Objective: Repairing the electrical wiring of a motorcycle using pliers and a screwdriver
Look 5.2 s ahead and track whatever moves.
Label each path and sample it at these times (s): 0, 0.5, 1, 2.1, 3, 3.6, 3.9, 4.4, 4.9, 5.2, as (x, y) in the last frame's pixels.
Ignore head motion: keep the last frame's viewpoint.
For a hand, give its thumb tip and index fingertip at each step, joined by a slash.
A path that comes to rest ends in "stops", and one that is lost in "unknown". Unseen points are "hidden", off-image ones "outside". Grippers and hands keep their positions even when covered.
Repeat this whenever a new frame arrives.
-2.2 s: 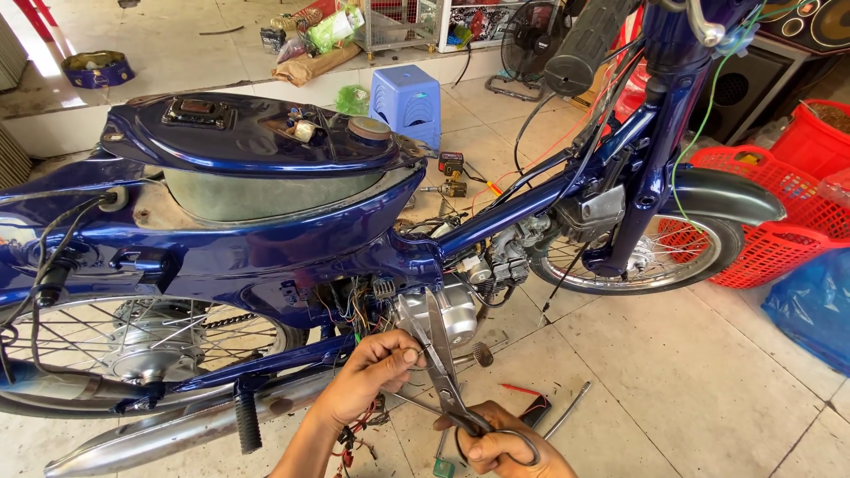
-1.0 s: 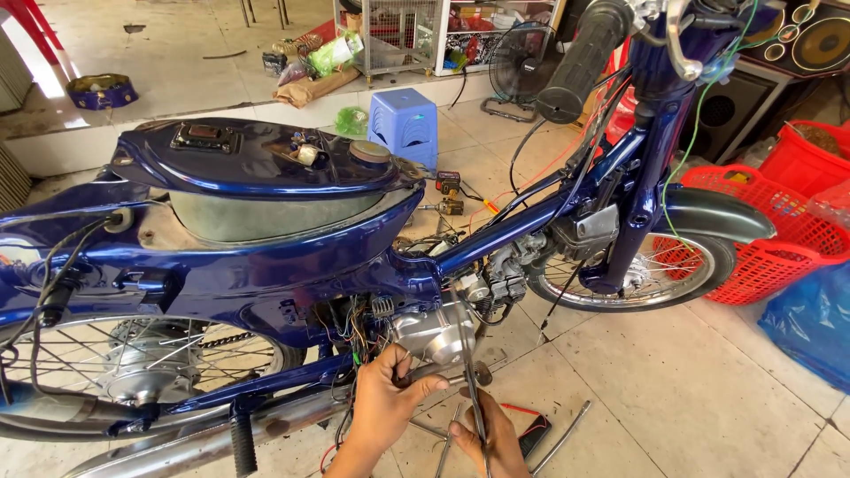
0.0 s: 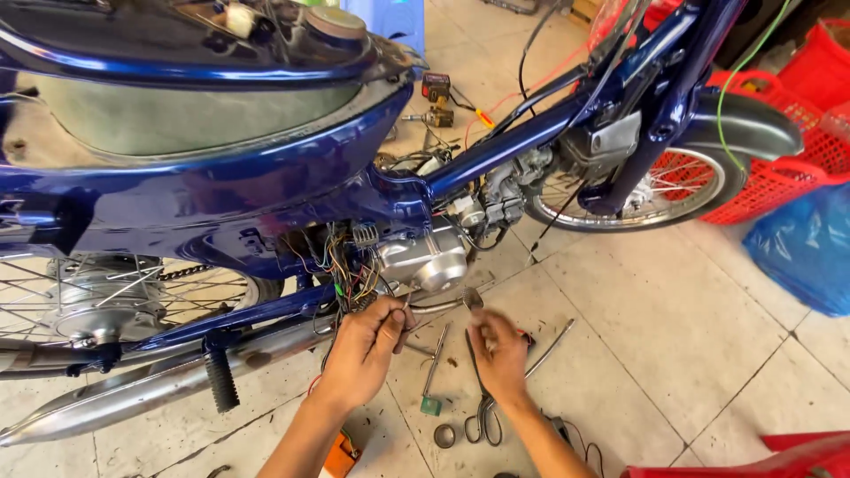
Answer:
black sleeved wire lead: (396, 308) (409, 327) (421, 316) (428, 314) (427, 316) stops
left hand: (401, 313)/(412, 327) (412, 339)/(416, 339) (418, 327)/(420, 325) stops
right hand: (471, 335)/(473, 319) (438, 320)/(437, 316) (443, 328)/(448, 294) (451, 299)/(465, 326) (452, 320)/(450, 292) (458, 308)/(469, 344) (450, 330)/(448, 313) (460, 302)/(466, 322) (463, 301)/(471, 332) (441, 328)/(439, 312)

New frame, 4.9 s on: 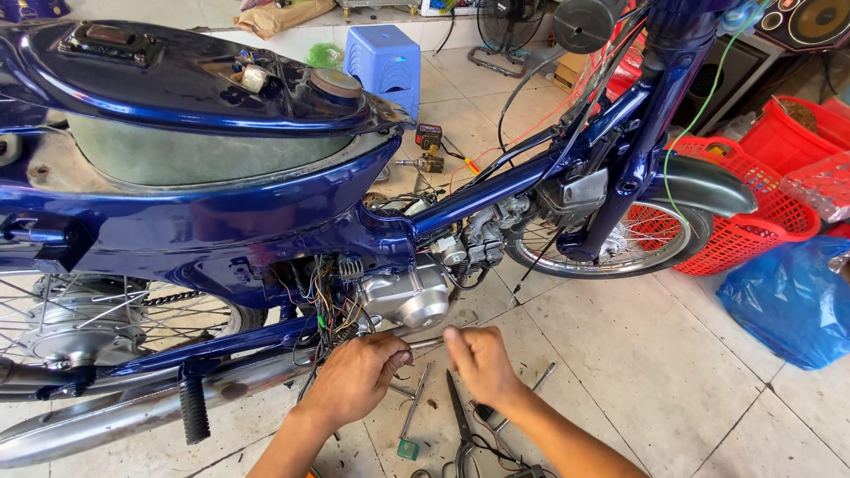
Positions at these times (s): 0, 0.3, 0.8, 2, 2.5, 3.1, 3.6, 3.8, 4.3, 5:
black sleeved wire lead: (406, 348) (404, 351) (401, 345) (400, 351) (396, 352) (369, 358) (392, 341) (403, 330) (415, 333) (414, 334)
left hand: (400, 358)/(401, 360) (398, 363)/(401, 365) (396, 352)/(400, 357) (408, 356)/(411, 357) (407, 358)/(411, 359) (369, 324)/(378, 329) (391, 332)/(402, 335) (397, 337)/(408, 333) (409, 346)/(416, 339) (407, 347)/(414, 340)
right hand: (443, 337)/(451, 368) (422, 363)/(421, 347) (432, 351)/(426, 357) (428, 356)/(433, 348) (434, 353)/(429, 351) (399, 385)/(400, 377) (396, 359)/(390, 341) (434, 317)/(429, 299) (433, 321)/(429, 303) (434, 326)/(426, 309)

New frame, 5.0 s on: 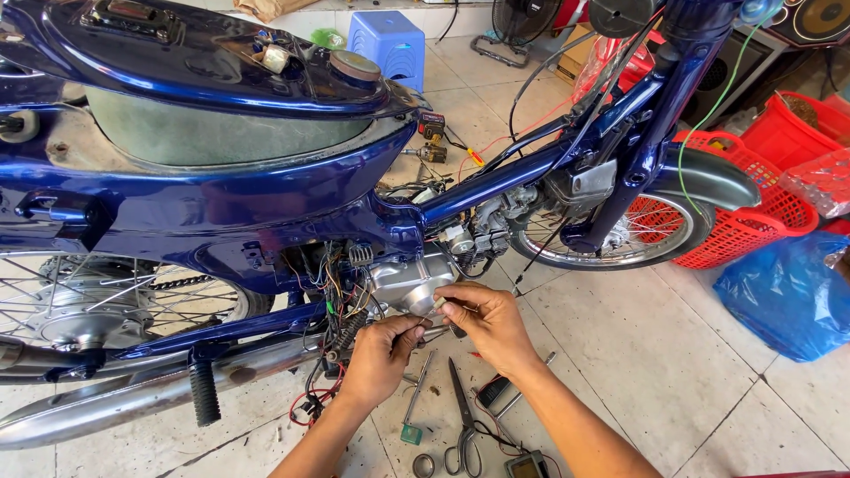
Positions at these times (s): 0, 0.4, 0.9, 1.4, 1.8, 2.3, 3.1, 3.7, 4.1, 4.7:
small green and white relay: (412, 433) (412, 433) (412, 433) (412, 433) (412, 433) (412, 433) (412, 433) (396, 421) (434, 310) (435, 312)
black sleeved wire lead: (425, 320) (421, 320) (418, 327) (414, 326) (415, 330) (414, 331) (376, 320) (358, 326) (380, 315) (392, 321)
left hand: (418, 333)/(424, 325) (414, 333)/(422, 325) (418, 339)/(421, 325) (408, 341)/(414, 322) (416, 337)/(422, 329) (413, 338)/(418, 331) (384, 323)/(391, 320) (378, 330)/(379, 318) (397, 319)/(402, 313) (408, 329)/(412, 318)
right hand: (445, 312)/(437, 295) (440, 318)/(433, 305) (433, 333)/(426, 301) (436, 324)/(433, 315) (441, 313)/(454, 337) (438, 326)/(438, 318) (425, 354)/(435, 384) (397, 430)/(399, 400) (427, 334)/(435, 294) (429, 335)/(427, 297)

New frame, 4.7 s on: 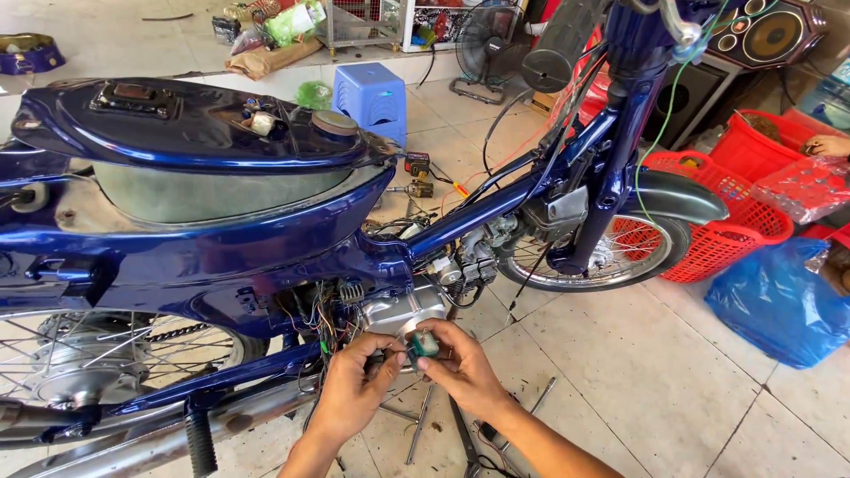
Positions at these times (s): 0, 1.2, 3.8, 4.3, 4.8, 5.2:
small green and white relay: (424, 344) hidden hidden hidden hidden (454, 369)
black sleeved wire lead: (382, 356) (389, 364) hidden hidden (382, 378) (397, 364)
right hand: (420, 367)/(416, 330) (423, 356)/(423, 355) unknown

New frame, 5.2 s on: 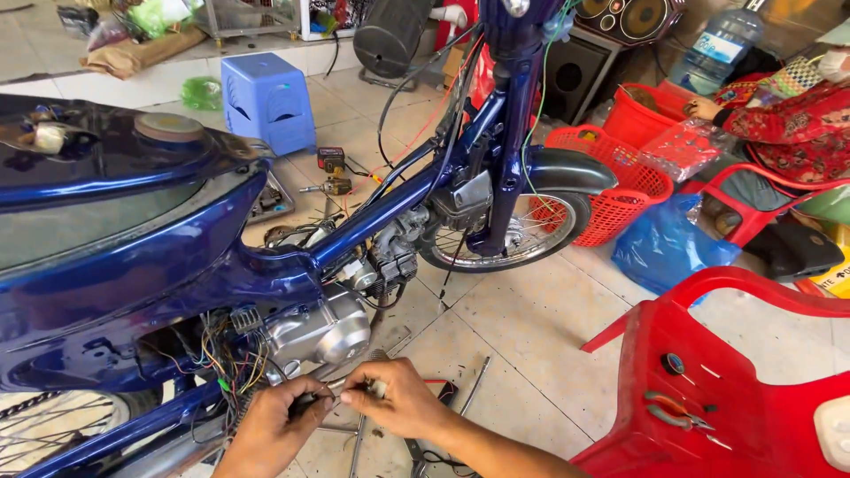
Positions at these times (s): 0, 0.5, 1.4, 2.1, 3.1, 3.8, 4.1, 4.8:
small green and white relay: (376, 389) (375, 372) (347, 290) (316, 348) (317, 367) (316, 366) (315, 370) (307, 370)
black sleeved wire lead: (311, 397) (314, 387) (271, 388) (254, 387) (263, 388) (282, 379) (285, 380) (288, 383)
left hand: (325, 407)/(328, 405) (330, 396)/(337, 390) (305, 379)/(304, 367) (291, 366)/(294, 361) (304, 372)/(305, 367) (307, 390)/(304, 360) (314, 392)/(306, 362) (316, 392)/(301, 359)
right hand: (344, 398)/(350, 398) (368, 400)/(352, 350) (350, 302)/(360, 234) (323, 368)/(304, 323) (315, 396)/(304, 338) (310, 398)/(304, 346) (325, 389)/(311, 355) (321, 374)/(320, 366)

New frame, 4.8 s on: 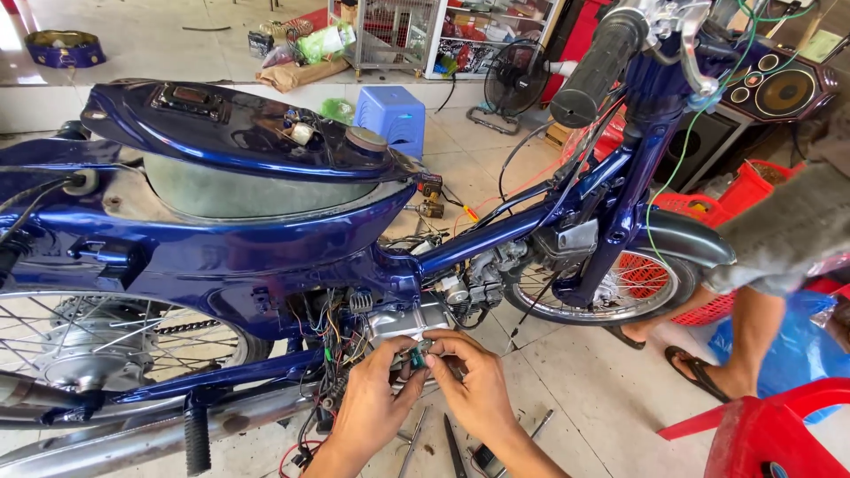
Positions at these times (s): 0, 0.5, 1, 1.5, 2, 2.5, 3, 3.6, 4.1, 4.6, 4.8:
left hand: (421, 377)/(415, 345) (419, 377)/(410, 351) (418, 377)/(413, 353) (418, 375)/(415, 352) (417, 374)/(416, 353) (417, 377)/(414, 357) (417, 395)/(415, 379) (420, 379)/(411, 359) (408, 369)/(404, 368) (407, 369)/(406, 360) (412, 376)/(415, 357)
right hand: (430, 362)/(429, 355) (428, 363)/(426, 357) (432, 361)/(428, 353) (430, 361)/(424, 352) (428, 361)/(424, 355) (430, 375)/(419, 355) (430, 378)/(426, 364) (423, 393)/(421, 349) (425, 392)/(422, 354) (430, 387)/(428, 352) (431, 385)/(432, 347)

